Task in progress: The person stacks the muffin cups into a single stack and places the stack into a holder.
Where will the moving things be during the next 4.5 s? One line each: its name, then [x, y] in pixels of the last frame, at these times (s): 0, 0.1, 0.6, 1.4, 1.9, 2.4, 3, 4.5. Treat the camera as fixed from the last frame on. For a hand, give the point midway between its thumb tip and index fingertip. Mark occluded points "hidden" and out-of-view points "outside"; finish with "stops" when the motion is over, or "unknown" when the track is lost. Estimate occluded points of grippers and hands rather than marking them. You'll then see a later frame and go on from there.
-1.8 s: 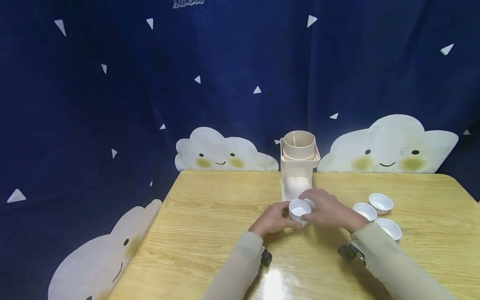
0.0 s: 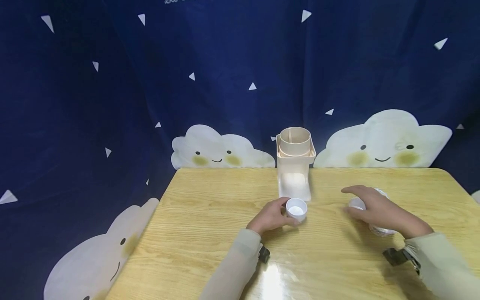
white muffin cup: [382, 229] [382, 229] [382, 229] [383, 225] [383, 223] [365, 209] [336, 201] [296, 207]
right hand: [343, 199] [349, 199] [380, 215] [383, 222] [383, 221] [362, 208] [336, 199] [300, 205]

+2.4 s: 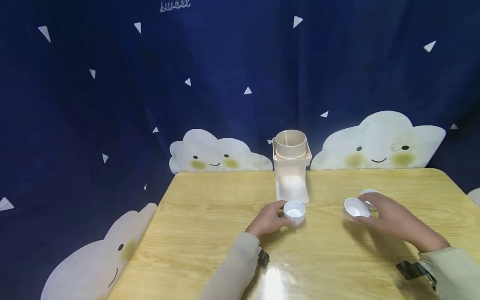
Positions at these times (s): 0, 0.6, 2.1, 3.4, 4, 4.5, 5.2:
white muffin cup: [357, 209] [330, 201] [293, 209] hidden hidden hidden hidden
right hand: [358, 209] [332, 201] [296, 207] [331, 198] [360, 190] [371, 194] [373, 198]

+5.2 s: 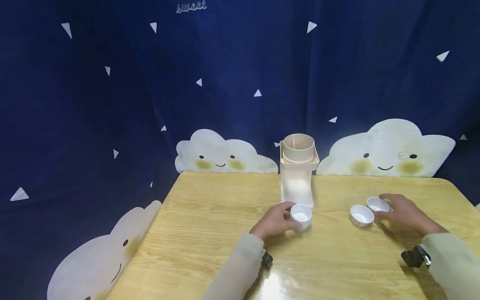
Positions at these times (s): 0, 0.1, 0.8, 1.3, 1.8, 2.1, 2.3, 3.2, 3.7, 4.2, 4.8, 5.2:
white muffin cup: [378, 207] [379, 206] [379, 207] [379, 205] [371, 196] [359, 196] [350, 198] [315, 203] [305, 207] [304, 211] stops
right hand: [379, 205] [379, 205] [380, 207] [380, 205] [372, 195] [359, 196] [350, 196] [316, 202] [306, 205] stops

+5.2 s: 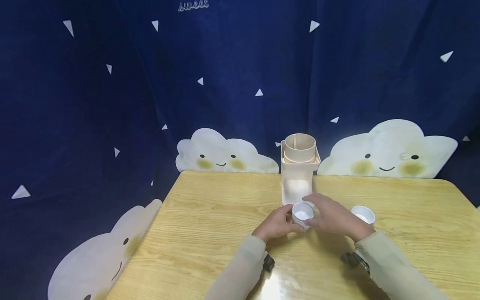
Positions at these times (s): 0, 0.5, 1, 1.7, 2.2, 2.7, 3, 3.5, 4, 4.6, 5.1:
white muffin cup: [364, 215] [364, 215] [364, 215] [364, 215] [364, 215] [364, 215] [364, 215] [363, 216] [362, 213] [355, 209] [346, 206]
right hand: [307, 209] [319, 202] [343, 201] [363, 208] [362, 211] [362, 213] [362, 213] [362, 214] [360, 211] [353, 208] [344, 205]

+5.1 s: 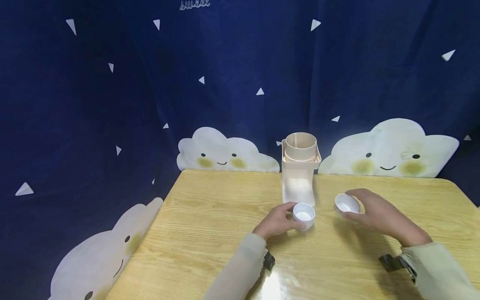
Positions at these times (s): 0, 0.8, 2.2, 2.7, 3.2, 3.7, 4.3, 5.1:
white muffin cup stack: [304, 216] [302, 218] [302, 220] [303, 217] [304, 216] [291, 219] [283, 219] [282, 220]
white muffin cup: [347, 205] [315, 206] [305, 209] [303, 212] hidden hidden hidden hidden
left hand: [306, 217] [308, 218] [307, 217] [307, 218] [308, 218] [296, 222] [288, 222] [287, 223]
right hand: [345, 204] [314, 206] [306, 208] [310, 204] [318, 206] [315, 207] [296, 199] [297, 200]

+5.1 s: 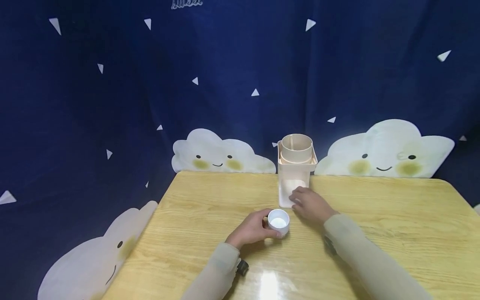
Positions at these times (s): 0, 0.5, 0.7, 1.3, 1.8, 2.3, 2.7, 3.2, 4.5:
white muffin cup stack: [278, 223] [280, 222] [280, 220] [270, 207] [260, 179] [255, 145] [260, 134] [275, 126] [298, 135]
left hand: [283, 226] [283, 225] [283, 222] [274, 204] [263, 174] [257, 140] [262, 128] [278, 119] [299, 132]

